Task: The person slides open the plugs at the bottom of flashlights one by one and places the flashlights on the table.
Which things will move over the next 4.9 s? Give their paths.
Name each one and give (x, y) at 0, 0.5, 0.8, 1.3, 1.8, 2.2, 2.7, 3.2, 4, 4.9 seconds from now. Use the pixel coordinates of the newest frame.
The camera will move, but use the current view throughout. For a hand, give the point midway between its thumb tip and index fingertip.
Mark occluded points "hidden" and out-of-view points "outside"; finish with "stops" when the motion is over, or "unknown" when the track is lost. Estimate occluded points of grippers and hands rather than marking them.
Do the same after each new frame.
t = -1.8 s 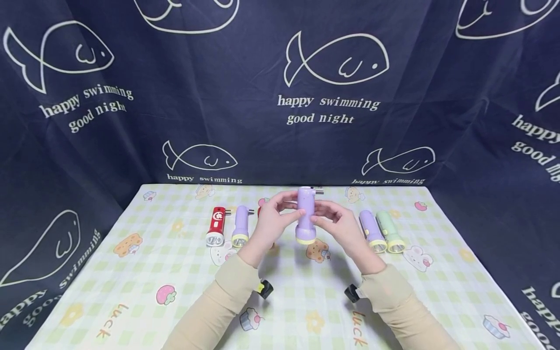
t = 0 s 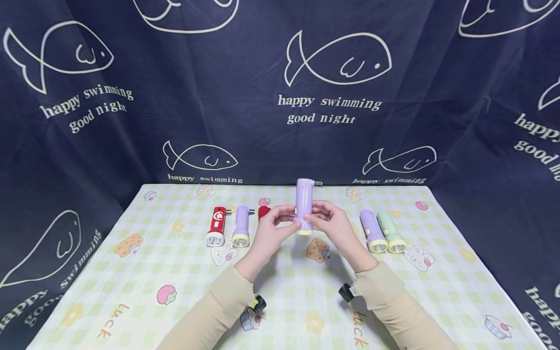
purple flashlight: (304, 206) (300, 206) (298, 204) (293, 204) (291, 211) (290, 215) (291, 220) stops
left hand: (304, 216) (301, 221) (299, 219) (294, 216) (294, 220) (294, 223) (294, 225) (295, 229) (298, 236) (299, 228)
right hand: (312, 210) (308, 211) (308, 210) (305, 213) (303, 218) (302, 222) (302, 225) (302, 227) (302, 232) (314, 226)

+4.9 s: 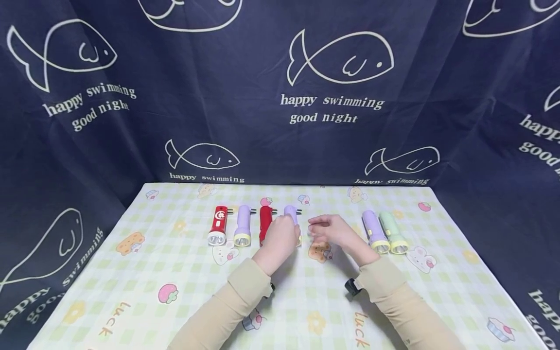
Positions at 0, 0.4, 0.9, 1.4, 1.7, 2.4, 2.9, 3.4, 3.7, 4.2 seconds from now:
left hand: (301, 227) (310, 214) (329, 208) (347, 212) (355, 218) (370, 228) (371, 231) (373, 235) (374, 234) (368, 227)
right hand: (316, 226) (337, 215) (358, 213) (372, 215) (377, 218) (378, 222) (379, 224) (378, 222) (379, 221) (375, 217)

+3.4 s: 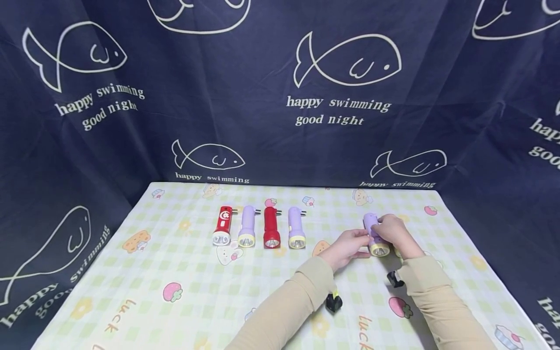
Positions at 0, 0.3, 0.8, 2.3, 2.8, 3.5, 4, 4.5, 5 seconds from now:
purple flashlight: (375, 234) (376, 233) (372, 229) (358, 222) (354, 220) (353, 222) (350, 222) (347, 223) (343, 225)
left hand: (378, 238) (379, 237) (373, 230) (362, 223) (358, 223) (356, 225) (354, 225) (348, 213) (345, 208)
right hand: (383, 225) (385, 224) (380, 220) (366, 210) (363, 208) (361, 206) (360, 207) (356, 207) (353, 209)

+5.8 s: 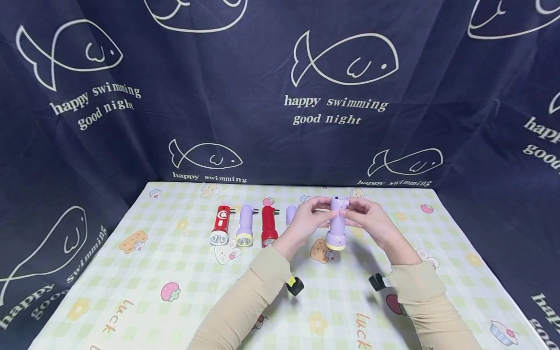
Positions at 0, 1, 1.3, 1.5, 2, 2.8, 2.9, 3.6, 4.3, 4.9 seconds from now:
purple flashlight: (337, 224) (333, 227) (331, 226) (330, 226) (327, 225) stops
left hand: (341, 207) (337, 213) (335, 212) (334, 210) (331, 206) (331, 209) (331, 209) (330, 210) stops
right hand: (347, 208) (342, 211) (341, 209) (340, 209) (337, 210) (335, 215) stops

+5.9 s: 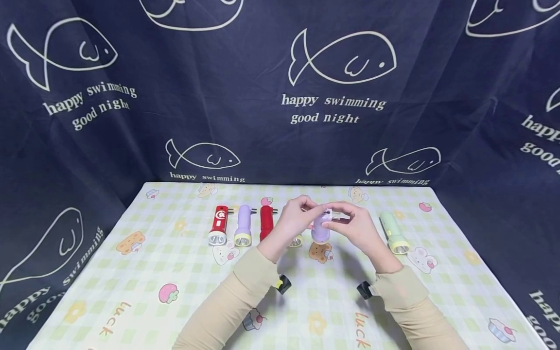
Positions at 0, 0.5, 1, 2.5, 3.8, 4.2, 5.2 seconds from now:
purple flashlight: (321, 225) (323, 222) (324, 221) (318, 217) (319, 211) (323, 207) (324, 207)
left hand: (328, 209) (329, 204) (330, 208) (324, 202) (322, 197) (324, 207) (326, 215)
right hand: (330, 215) (335, 207) (337, 205) (331, 210) (328, 213) (332, 210) (334, 210)

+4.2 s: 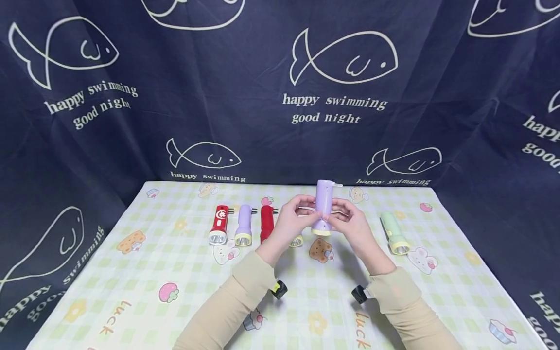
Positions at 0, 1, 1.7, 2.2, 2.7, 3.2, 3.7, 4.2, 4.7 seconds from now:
purple flashlight: (324, 207) (325, 207) (319, 211) (319, 215) (320, 220) (319, 223) stops
left hand: (324, 207) (327, 215) (321, 216) (322, 220) (323, 222) (325, 227) (327, 232) stops
right hand: (332, 210) (334, 210) (330, 215) (331, 219) (331, 222) (330, 226) stops

